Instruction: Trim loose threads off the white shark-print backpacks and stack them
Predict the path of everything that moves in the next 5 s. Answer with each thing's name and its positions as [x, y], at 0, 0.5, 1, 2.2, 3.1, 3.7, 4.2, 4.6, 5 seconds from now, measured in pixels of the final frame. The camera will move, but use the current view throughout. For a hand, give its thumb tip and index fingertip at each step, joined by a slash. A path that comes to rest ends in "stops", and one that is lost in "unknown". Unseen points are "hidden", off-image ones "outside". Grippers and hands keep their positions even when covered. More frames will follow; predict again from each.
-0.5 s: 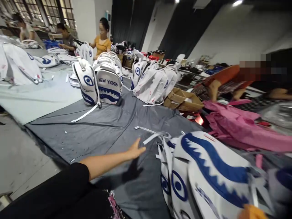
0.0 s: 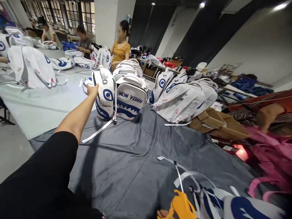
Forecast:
white shark-print backpack: [104, 92] [97, 97] outside [131, 214] [134, 205] [147, 210] [147, 212] [150, 213] [155, 213]
left hand: [98, 85]/[90, 82] [92, 108]/[90, 110] [135, 152]/[131, 146] [110, 185]/[109, 187] outside/[123, 205] outside [114, 183]/[114, 187] [124, 185]/[127, 201] [129, 188]/[134, 205]

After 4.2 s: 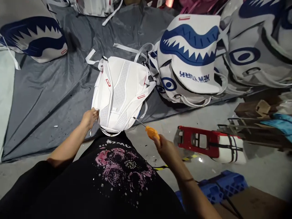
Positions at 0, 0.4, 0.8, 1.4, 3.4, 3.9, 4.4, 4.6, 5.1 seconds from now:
white shark-print backpack: [120, 94] [122, 92] [124, 91] [125, 89] [103, 95] [114, 96] [108, 89] [106, 87] [107, 90]
orange thread-trimming tool: [153, 134] [129, 129] [138, 123] [141, 139] hidden hidden [131, 126] [145, 110] [147, 117]
left hand: [95, 106]/[98, 108] [102, 100]/[112, 105] [106, 99]/[117, 102] [107, 96]/[116, 99] [97, 124]/[104, 114] [131, 115]/[135, 115] [112, 92]/[112, 92] [114, 92]/[113, 92] [103, 82]/[103, 88]
right hand: [155, 137]/[155, 140] [130, 135]/[132, 135] [135, 125]/[138, 127] [140, 145]/[140, 145] unknown

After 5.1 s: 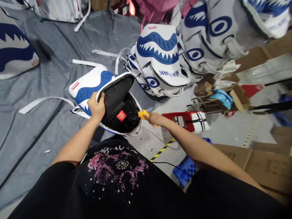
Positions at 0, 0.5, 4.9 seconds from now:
white shark-print backpack: [106, 99] [111, 97] [174, 42]
white shark-print backpack: [16, 47] [16, 47] outside
orange thread-trimming tool: [144, 115] [124, 110] [110, 91]
left hand: [102, 91]/[101, 97] [108, 94]/[103, 102] outside
right hand: [142, 116]/[146, 122] [122, 112]/[123, 111] [108, 96]/[109, 96]

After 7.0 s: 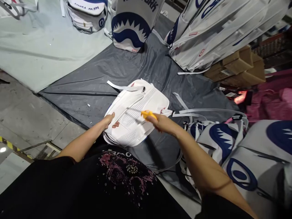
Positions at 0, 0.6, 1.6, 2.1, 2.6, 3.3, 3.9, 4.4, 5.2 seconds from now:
white shark-print backpack: [136, 113] [136, 113] [139, 113] [142, 121] [134, 114] [138, 114] [140, 113] [141, 111] [140, 114]
orange thread-trimming tool: [148, 115] [181, 128] [181, 120] [156, 137] [133, 152] [142, 149] [143, 143] [141, 154] [124, 162]
left hand: [114, 113]/[119, 121] [138, 141]/[140, 128] [132, 126]/[132, 130] [127, 126]/[127, 120] [113, 114]/[115, 115] [117, 109]/[125, 116] [123, 111]/[129, 119] [122, 109]/[129, 116] [123, 144]/[131, 139]
right hand: [146, 117]/[147, 122] [180, 129]/[180, 133] [179, 127]/[177, 129] unknown

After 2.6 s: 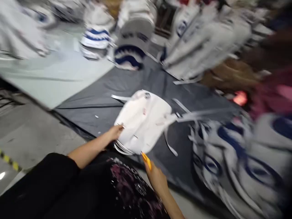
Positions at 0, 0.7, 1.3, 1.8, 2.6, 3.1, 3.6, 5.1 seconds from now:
white shark-print backpack: [142, 122] [146, 122] [148, 121] [149, 119] [148, 121] [160, 118] [149, 125] [154, 124]
orange thread-trimming tool: [146, 161] [156, 158] [155, 152] [155, 163] [138, 174] [153, 185] [155, 165] hidden
left hand: [124, 123]/[126, 124] [126, 119]/[133, 125] [133, 120]/[138, 127] [131, 118]/[138, 124] [136, 152]/[143, 146] [160, 136]/[164, 124] [132, 158]/[136, 146] [168, 127]/[158, 129]
right hand: [143, 161]/[145, 162] [152, 160]/[155, 162] [154, 154]/[156, 157] [153, 166]/[154, 169] [136, 177]/[137, 179] [152, 187]/[150, 179] [154, 169]/[154, 167] unknown

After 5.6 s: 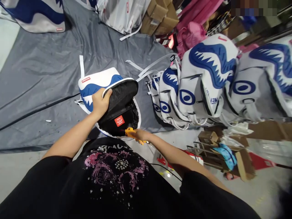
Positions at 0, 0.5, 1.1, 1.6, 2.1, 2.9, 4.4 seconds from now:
white shark-print backpack: [109, 100] [116, 98] [115, 96] [116, 98] [113, 95] [113, 95] hidden
orange thread-trimming tool: hidden [121, 115] [134, 124] [135, 117] [132, 103] [145, 107] hidden
left hand: [112, 89]/[108, 98] [113, 91]/[106, 99] [117, 89]/[110, 95] [119, 92]/[113, 96] [127, 125]/[127, 122] [133, 137]/[131, 131] unknown

